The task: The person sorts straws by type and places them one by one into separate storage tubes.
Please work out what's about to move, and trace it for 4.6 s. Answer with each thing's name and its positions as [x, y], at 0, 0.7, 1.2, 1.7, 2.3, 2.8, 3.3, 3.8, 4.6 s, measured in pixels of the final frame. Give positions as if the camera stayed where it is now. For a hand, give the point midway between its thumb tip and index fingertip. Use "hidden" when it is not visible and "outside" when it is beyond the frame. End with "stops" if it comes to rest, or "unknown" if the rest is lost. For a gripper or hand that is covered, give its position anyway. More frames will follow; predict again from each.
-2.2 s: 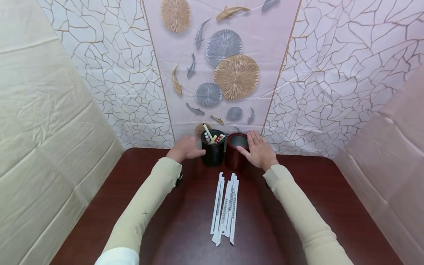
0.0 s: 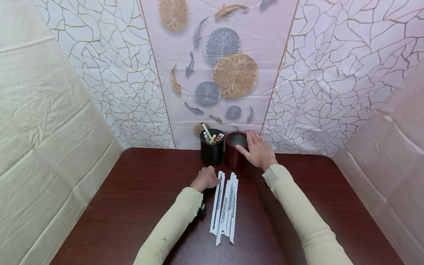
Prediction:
white paper-wrapped straw: [215, 202] [214, 202] [210, 193] [209, 175] [217, 133] [226, 118] [233, 131] [233, 141] [233, 141]
left hand: [222, 181] [221, 179] [215, 172] [214, 154] [218, 122] [225, 113] [232, 124] [236, 130] [218, 148]

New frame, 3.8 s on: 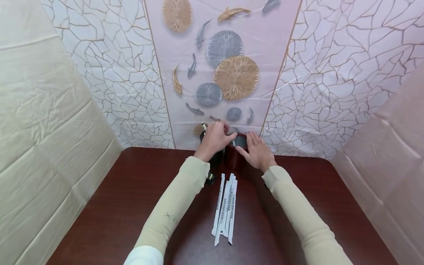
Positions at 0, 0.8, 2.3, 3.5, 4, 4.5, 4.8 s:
white paper-wrapped straw: [219, 204] [219, 204] [219, 204] [218, 203] [216, 199] [214, 189] [214, 183]
left hand: [236, 131] [219, 149] [225, 180] [227, 181] [224, 176] [221, 169] [220, 161]

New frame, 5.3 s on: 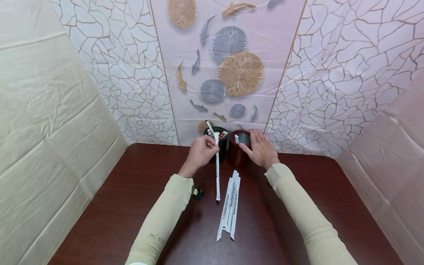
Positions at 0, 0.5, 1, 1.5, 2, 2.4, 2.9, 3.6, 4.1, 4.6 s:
white paper-wrapped straw: [217, 166] [216, 143] [218, 124] [228, 116] [232, 126] [238, 138] hidden hidden hidden hidden
left hand: [220, 146] [216, 128] [215, 110] [226, 104] [230, 115] [233, 119] [232, 122] [224, 156] [230, 177] [230, 186]

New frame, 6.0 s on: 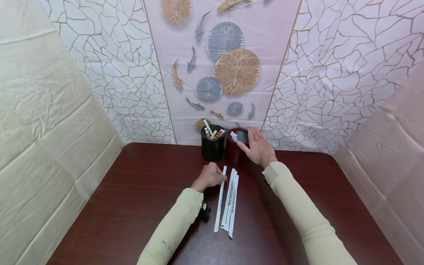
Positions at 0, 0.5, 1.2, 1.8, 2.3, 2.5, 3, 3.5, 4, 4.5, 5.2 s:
white paper-wrapped straw: [221, 199] [217, 185] [208, 165] [212, 142] [217, 113] [220, 107] [229, 121] [232, 136] stops
left hand: [228, 179] [224, 164] [216, 146] [219, 123] [220, 96] [220, 91] [227, 109] [234, 120] [232, 123] [229, 144] [231, 174]

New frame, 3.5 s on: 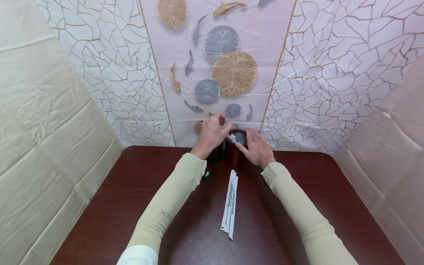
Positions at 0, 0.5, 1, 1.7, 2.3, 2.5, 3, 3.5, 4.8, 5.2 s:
white paper-wrapped straw: [228, 199] [228, 199] [228, 199] [228, 199] [227, 199] [227, 199] [226, 199] [225, 199] [215, 171] [215, 155]
left hand: [232, 122] [230, 124] [227, 145] [230, 175] [232, 178] [233, 178] [234, 177] [233, 176] [222, 150] [219, 135]

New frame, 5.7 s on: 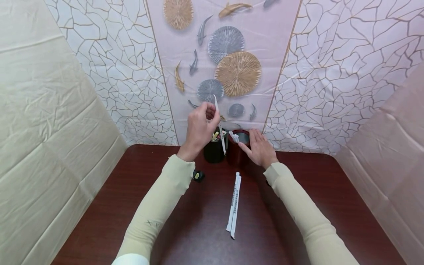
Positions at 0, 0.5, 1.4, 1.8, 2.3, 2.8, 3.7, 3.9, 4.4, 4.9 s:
white paper-wrapped straw: [220, 126] [223, 109] [232, 116] [233, 122] [234, 135] stops
left hand: [221, 111] [223, 94] [232, 107] [234, 116] [232, 120] [228, 141] [234, 175] [236, 180] [237, 184] [238, 183]

